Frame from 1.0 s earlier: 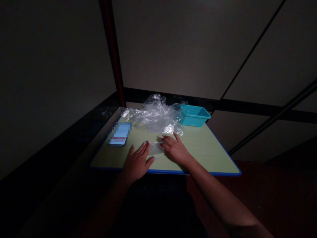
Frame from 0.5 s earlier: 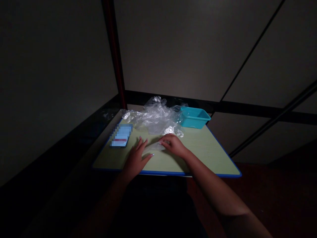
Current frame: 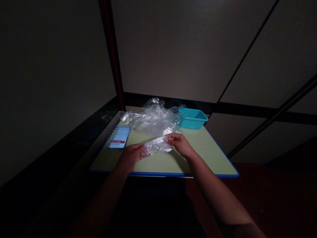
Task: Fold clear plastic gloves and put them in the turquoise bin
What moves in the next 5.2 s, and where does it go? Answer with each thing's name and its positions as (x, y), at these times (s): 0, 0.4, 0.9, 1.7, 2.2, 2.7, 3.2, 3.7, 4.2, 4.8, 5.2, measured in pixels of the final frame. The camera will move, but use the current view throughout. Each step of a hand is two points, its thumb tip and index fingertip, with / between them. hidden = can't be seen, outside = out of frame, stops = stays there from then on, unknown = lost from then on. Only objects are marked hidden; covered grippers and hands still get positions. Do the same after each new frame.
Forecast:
clear plastic glove: (157, 145) (159, 151) (162, 155) (162, 152) (152, 153) (159, 152) (162, 151) (162, 151) (162, 154) (159, 153) (156, 154)
left hand: (149, 146)/(147, 147) (147, 146)/(146, 147) (168, 163)/(163, 149) (174, 170)/(163, 150) (174, 170)/(163, 152) (171, 169)/(164, 151) (168, 169)/(162, 149) (167, 170)/(164, 154) (164, 172)/(162, 154) (162, 182)/(160, 151) (152, 168)/(154, 155)
right hand: (164, 141)/(165, 141) (167, 147)/(168, 142) (169, 151)/(168, 147) (169, 151)/(165, 143) (154, 153)/(153, 150) (159, 156)/(161, 150) (165, 156)/(162, 150) (165, 157)/(162, 149) (167, 158)/(164, 150) (164, 157)/(160, 145) (165, 160)/(160, 145)

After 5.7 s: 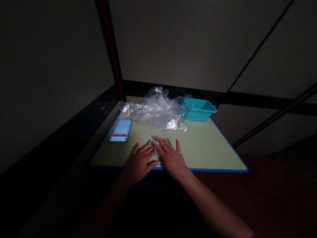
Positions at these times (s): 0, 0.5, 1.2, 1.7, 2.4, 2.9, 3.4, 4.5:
left hand: (156, 162)/(159, 150) (153, 158)/(155, 153) (152, 157)/(158, 150) (153, 158)/(157, 154) (154, 158)/(156, 154) (162, 152)/(164, 141) (156, 151)/(157, 140) (157, 155)/(156, 140)
right hand: (162, 154)/(153, 142) (162, 155)/(151, 145) (162, 155)/(152, 142) (155, 162)/(156, 138) (162, 176)/(159, 153) (161, 181)/(159, 154) (162, 176)/(160, 151) (155, 149)/(155, 135)

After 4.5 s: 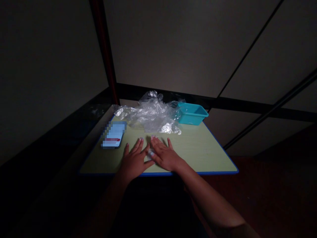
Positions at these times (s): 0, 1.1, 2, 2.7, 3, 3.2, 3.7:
clear plastic glove: (149, 153) (152, 156) (151, 154) (179, 142) (195, 134) (200, 130) (211, 114)
left hand: (153, 160)/(151, 145) (149, 160)/(149, 151) (147, 157)/(147, 150) (178, 139)/(174, 143) (196, 132)/(191, 134) (202, 129)/(195, 131) (187, 116)/(187, 111)
right hand: (151, 154)/(150, 139) (156, 145)/(151, 136) (155, 154)/(157, 153) (185, 142)/(185, 141) (201, 135)/(198, 136) (206, 131)/(204, 133) (216, 115)/(215, 117)

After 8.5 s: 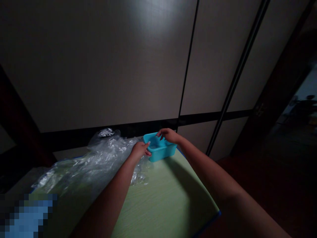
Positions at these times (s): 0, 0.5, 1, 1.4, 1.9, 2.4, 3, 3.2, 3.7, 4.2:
clear plastic glove: hidden hidden hidden hidden hidden hidden (116, 168) (117, 169) (110, 174) (118, 175)
left hand: (153, 142)/(148, 147) (149, 138)/(146, 137) (132, 157)/(138, 146) (87, 173)/(114, 163) (114, 170)/(127, 166) unknown
right hand: (162, 137)/(157, 137) (176, 141)/(172, 141) (135, 149)/(126, 144) (117, 162)/(106, 163) (126, 154)/(122, 164) (87, 203)/(81, 192) (126, 173)/(124, 168) (127, 169)/(126, 168) (120, 168)/(120, 169) (133, 153)/(133, 165)

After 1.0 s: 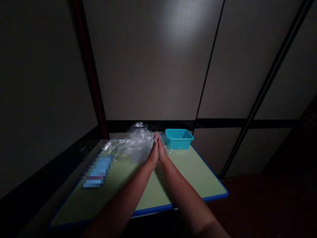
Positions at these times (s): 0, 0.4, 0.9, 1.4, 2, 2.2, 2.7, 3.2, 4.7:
left hand: (157, 139)/(161, 134) (131, 144)/(145, 142) (146, 145)/(153, 145) unknown
right hand: (159, 135)/(153, 132) (149, 140)/(142, 140) (153, 137)/(150, 143) (131, 159)/(129, 153) (150, 154)/(149, 150) (151, 150)/(150, 150) (148, 147)/(148, 148) (156, 140)/(156, 147) (153, 143)/(153, 149)

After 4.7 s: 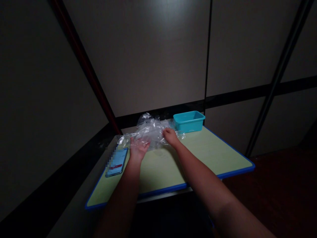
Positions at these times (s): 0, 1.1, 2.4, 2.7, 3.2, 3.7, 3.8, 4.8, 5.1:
clear plastic glove: (151, 136) (153, 139) (154, 141) (155, 142) (156, 144) (157, 146) (157, 146) (150, 138) (150, 139)
left hand: (132, 136)/(141, 137) (147, 137)/(146, 138) (148, 136)/(146, 136) (149, 137)/(148, 136) (148, 136)/(149, 137) (149, 136)/(151, 137) (149, 136)/(152, 137) (132, 134)/(134, 129) (132, 136)/(133, 130)
right hand: (162, 129)/(163, 135) (155, 134)/(157, 131) (156, 137)/(154, 132) (159, 136)/(155, 132) (158, 134)/(158, 135) (158, 130)/(159, 132) (158, 130)/(159, 132) (155, 137)/(159, 138) (159, 133)/(162, 135)

